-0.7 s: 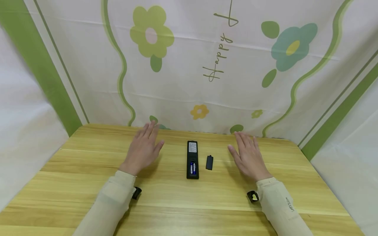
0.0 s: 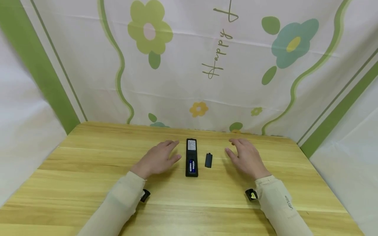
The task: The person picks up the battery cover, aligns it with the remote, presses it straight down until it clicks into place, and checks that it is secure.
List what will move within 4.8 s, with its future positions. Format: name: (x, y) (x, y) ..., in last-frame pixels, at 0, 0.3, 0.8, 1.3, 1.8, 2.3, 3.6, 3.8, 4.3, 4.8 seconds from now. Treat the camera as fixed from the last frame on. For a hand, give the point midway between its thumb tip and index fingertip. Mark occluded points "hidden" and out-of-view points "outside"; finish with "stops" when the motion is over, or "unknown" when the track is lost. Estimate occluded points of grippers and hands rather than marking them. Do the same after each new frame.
small black battery cover: (209, 161) (209, 161) (209, 161) (209, 161) (209, 161) (209, 159) (205, 158) (204, 157) (200, 158) (195, 162)
left hand: (179, 149) (188, 157) (190, 164) stops
right hand: (228, 145) (226, 148) (223, 151) (219, 155) (210, 159) (208, 161) (205, 153) (205, 152) (201, 154) (196, 156)

